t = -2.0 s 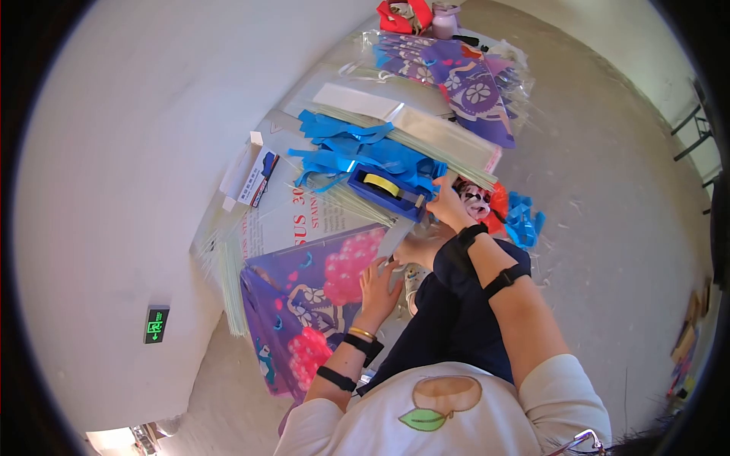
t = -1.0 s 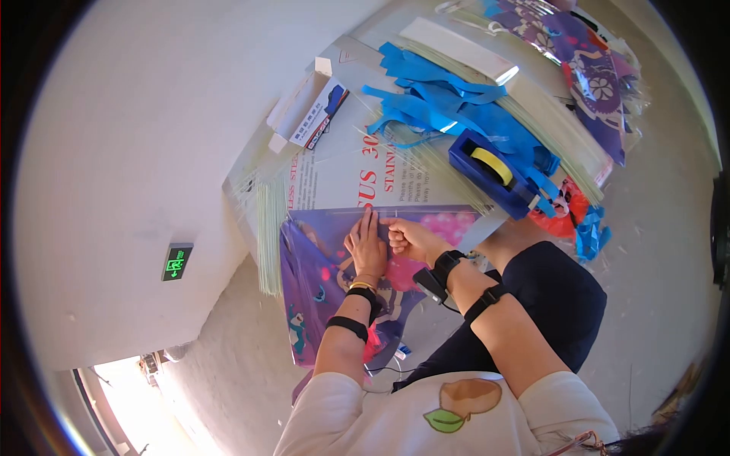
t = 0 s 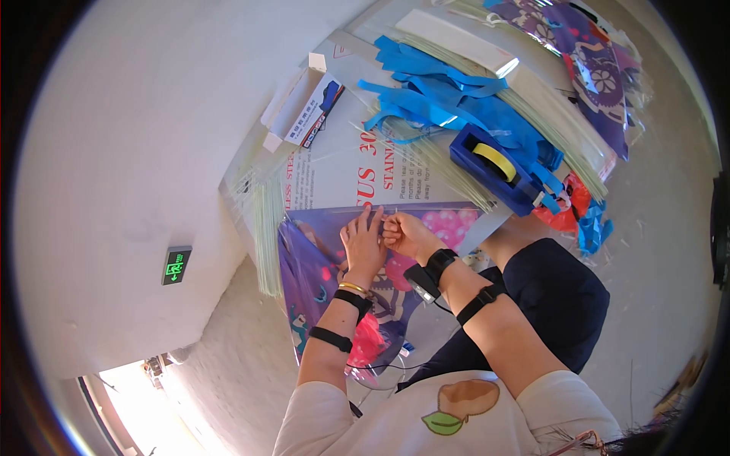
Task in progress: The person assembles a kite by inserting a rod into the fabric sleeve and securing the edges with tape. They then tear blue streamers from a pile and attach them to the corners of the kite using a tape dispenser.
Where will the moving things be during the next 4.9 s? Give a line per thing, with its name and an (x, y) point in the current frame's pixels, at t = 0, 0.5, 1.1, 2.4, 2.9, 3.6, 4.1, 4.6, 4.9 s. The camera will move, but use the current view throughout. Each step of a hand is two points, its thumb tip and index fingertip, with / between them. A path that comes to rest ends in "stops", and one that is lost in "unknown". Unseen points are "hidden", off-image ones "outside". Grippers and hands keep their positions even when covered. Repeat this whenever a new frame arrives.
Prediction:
purple princess kite: (342, 274) (343, 274) (354, 273) (358, 273) (356, 290) (337, 323) (330, 319) (330, 321) (326, 323)
left hand: (378, 238)/(379, 208) (377, 244)/(381, 209) (397, 237)/(399, 207) (403, 239)/(411, 209) (409, 286)/(401, 265) (340, 341)/(345, 348) (336, 356)/(310, 352) (339, 358)/(312, 352) (348, 351)/(335, 342)
right hand: (388, 217)/(383, 218) (405, 239)/(399, 237) (424, 213)/(420, 211) (464, 221)/(463, 208) (460, 214)/(458, 212) (433, 358)/(441, 352) (466, 375)/(469, 367) (479, 371)/(478, 367) (476, 374)/(475, 371)

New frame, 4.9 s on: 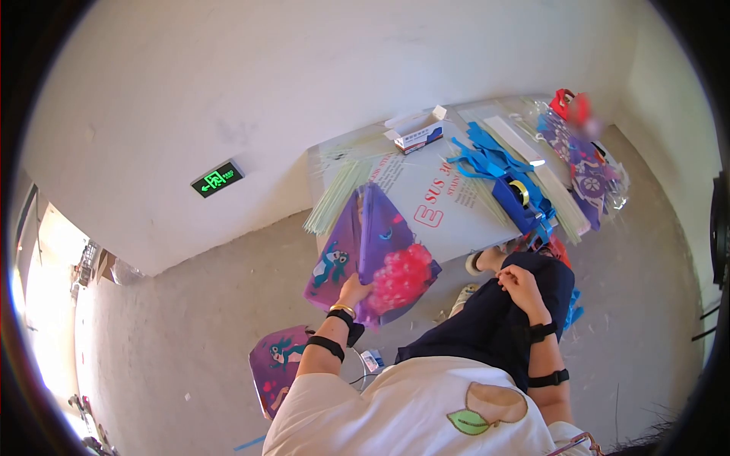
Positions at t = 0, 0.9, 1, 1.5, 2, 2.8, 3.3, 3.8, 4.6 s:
purple princess kite: (371, 253) (380, 252) (382, 248) (384, 248) (385, 248) (391, 243) (399, 241) (398, 241) (389, 150)
left hand: (375, 284)/(361, 279) (403, 270)/(375, 263) (399, 271)/(375, 264) (404, 267)/(404, 268) (415, 270)/(403, 267) (428, 252)/(427, 251) (424, 249)/(425, 249) (428, 250)/(426, 249) (326, 190)/(311, 154)
right hand: (502, 276)/(500, 278) (460, 285)/(461, 283) (439, 292)/(437, 284) (420, 300)/(421, 292) (428, 300)/(423, 285) (477, 255)/(468, 253) (464, 266)/(464, 257) (448, 285)/(447, 280) (467, 253)/(466, 254)

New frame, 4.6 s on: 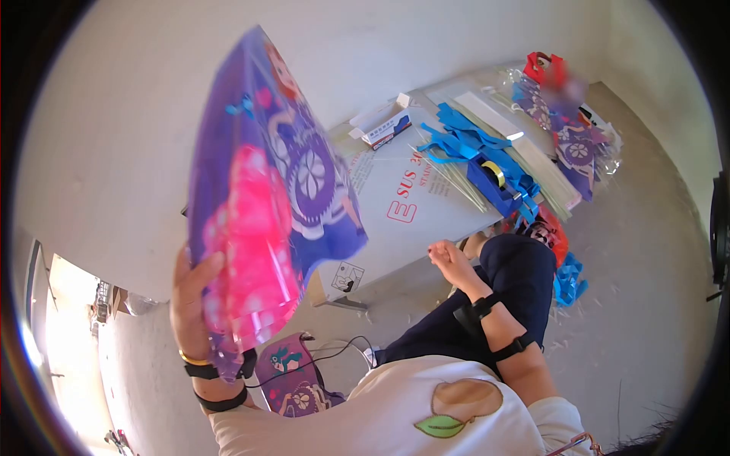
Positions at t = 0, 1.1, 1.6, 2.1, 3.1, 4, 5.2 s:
purple princess kite: (271, 194) (346, 216) (385, 212) (352, 225) (351, 243) (366, 243) (370, 219)
left hand: (209, 255)/(205, 218) (221, 287)/(222, 266) (292, 275)/(294, 263) (273, 255)/(274, 251) (254, 275)/(253, 273) (322, 294)/(303, 296) (408, 241)/(399, 223)
right hand: (430, 253)/(432, 254) (476, 158)/(472, 156) (487, 128)/(484, 126) (410, 237)/(409, 232) (428, 245)/(431, 244) (432, 253)/(436, 251) (459, 192)/(460, 188)

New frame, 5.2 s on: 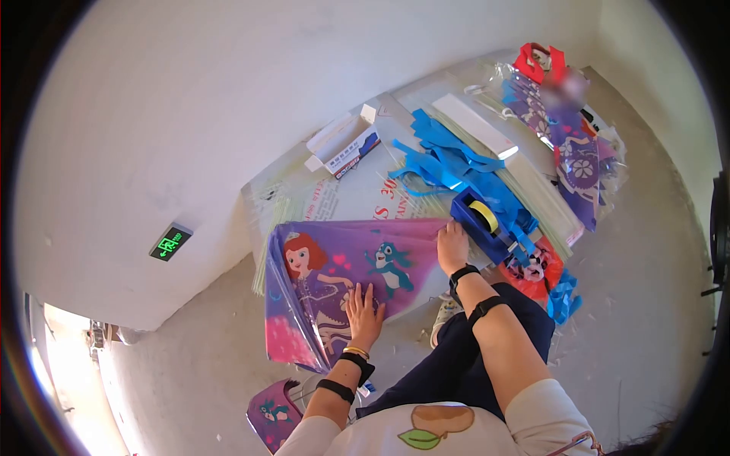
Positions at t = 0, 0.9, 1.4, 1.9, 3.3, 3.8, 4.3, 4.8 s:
blue streamer strips: hidden hidden hidden hidden (548, 83) (458, 138) (428, 177) (423, 167)
left hand: (383, 305)/(370, 285) (380, 297)/(369, 277) (394, 280)/(385, 259) (391, 279)/(382, 258) stops
right hand: (442, 239)/(443, 232) (425, 239)/(426, 227) (469, 197)/(473, 195) (412, 208)/(415, 198) (560, 69)/(547, 55) (473, 131)/(462, 122) (431, 187)/(429, 182) (426, 174)/(423, 159)

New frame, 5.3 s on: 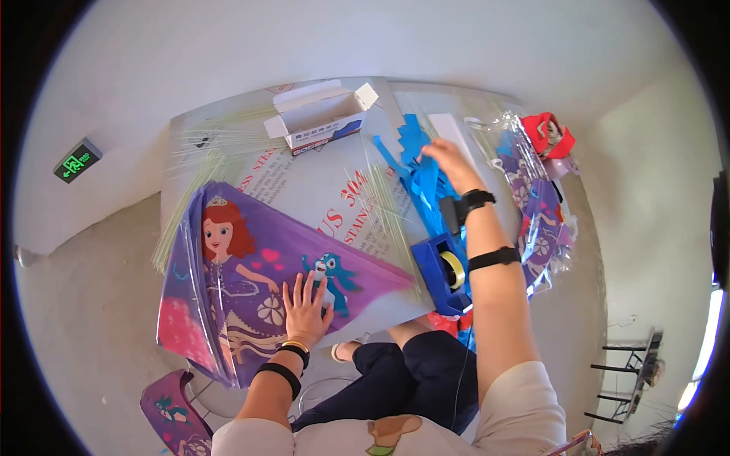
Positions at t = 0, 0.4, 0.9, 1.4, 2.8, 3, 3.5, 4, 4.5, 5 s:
purple princess kite: (253, 277) (258, 283) (253, 274) (249, 291) (264, 279) (269, 288) (256, 282) stops
blue streamer strips: (424, 177) (590, 176) (644, 399) outside (548, 398) (549, 405) (547, 430) (517, 449) (439, 453) outside
left hand: (330, 307)/(324, 279) (330, 309)/(325, 282) (330, 294)/(319, 271) (338, 307)/(324, 301) (369, 258)/(371, 247) (363, 287)/(367, 268) (278, 343)/(267, 316) (450, 447)/(455, 428) (450, 443)/(459, 426) (449, 454)/(455, 444)
right hand: (422, 148)/(423, 155) (643, 160)/(635, 151) unknown

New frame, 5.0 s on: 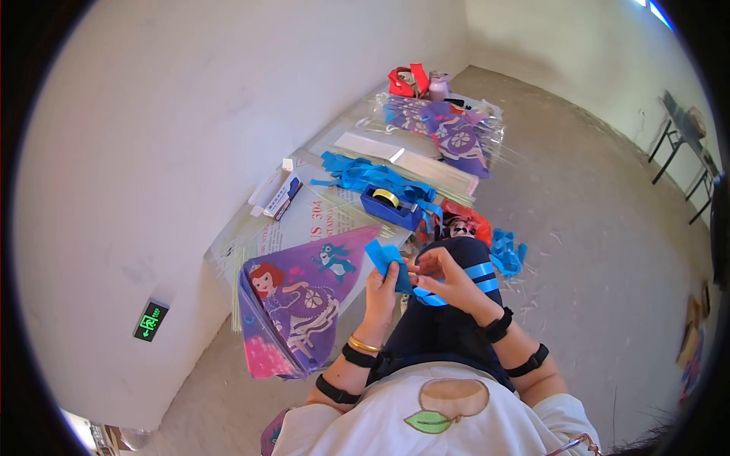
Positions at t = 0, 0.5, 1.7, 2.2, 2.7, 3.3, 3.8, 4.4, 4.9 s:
blue streamer strips: (404, 280) (404, 295) (413, 327) (388, 327) (396, 325) (391, 293) (367, 276) (372, 251) (373, 258)
left hand: (395, 262)/(406, 259) (399, 276)/(404, 269) (377, 297)/(404, 281) (365, 298)/(379, 289) (386, 300)/(392, 303) (369, 273)/(385, 273) (335, 258)/(352, 256) (361, 264)/(358, 244) (363, 275)/(362, 250)
right hand: (418, 279)/(423, 262) (400, 269)/(405, 269) (399, 315)/(400, 318) (399, 298)/(399, 295) (384, 292)/(384, 292) (385, 261)/(384, 263) (399, 236)/(401, 234) (378, 240)/(379, 239) (378, 250)/(377, 249)

